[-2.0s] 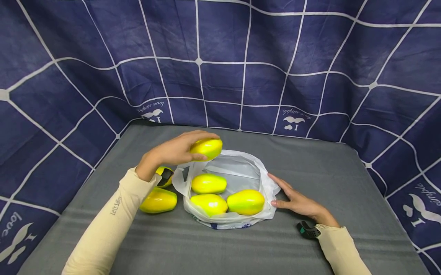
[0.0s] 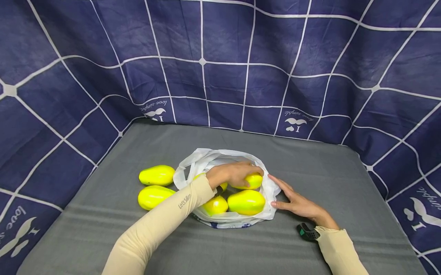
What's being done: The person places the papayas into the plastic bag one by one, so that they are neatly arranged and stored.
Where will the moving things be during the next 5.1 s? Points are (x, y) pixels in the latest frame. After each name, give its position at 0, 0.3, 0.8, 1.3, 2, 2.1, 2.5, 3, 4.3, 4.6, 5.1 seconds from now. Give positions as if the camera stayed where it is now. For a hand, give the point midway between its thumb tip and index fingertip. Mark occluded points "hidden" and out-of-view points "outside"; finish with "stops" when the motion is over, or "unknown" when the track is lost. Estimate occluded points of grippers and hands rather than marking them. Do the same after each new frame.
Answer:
yellow-green papaya: (157, 176) (157, 176) (157, 176) (157, 176) (157, 176) (157, 176) (157, 176) (157, 174) (168, 156) (177, 150) (206, 153)
left hand: (255, 183) (252, 183) (250, 183) (247, 176) (175, 160) (169, 161) (158, 166) (159, 174) (171, 153) (180, 148) (209, 151)

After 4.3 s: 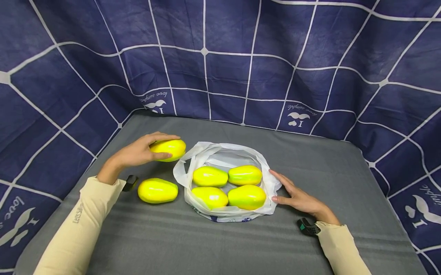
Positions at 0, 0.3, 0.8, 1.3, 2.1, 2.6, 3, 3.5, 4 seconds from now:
yellow-green papaya: (169, 150) (178, 144) (208, 148) (221, 153) (219, 156) (217, 157) stops
left hand: (171, 147) (181, 142) (210, 145) (225, 149) (223, 156) (220, 159) (218, 157) (210, 154) (176, 170)

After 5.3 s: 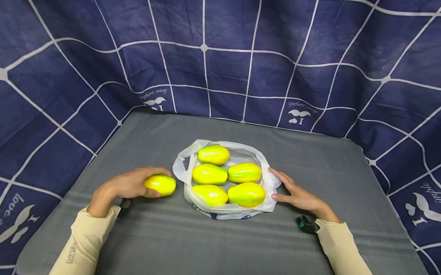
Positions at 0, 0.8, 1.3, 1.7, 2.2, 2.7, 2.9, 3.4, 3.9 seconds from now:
yellow-green papaya: (159, 185) (166, 158) (196, 153) (215, 150) (234, 153) (246, 153) (248, 153) (251, 154) (254, 157)
left hand: (161, 188) (169, 163) (198, 154) (217, 151) (237, 152) (249, 153) (252, 153) (254, 152) (255, 155)

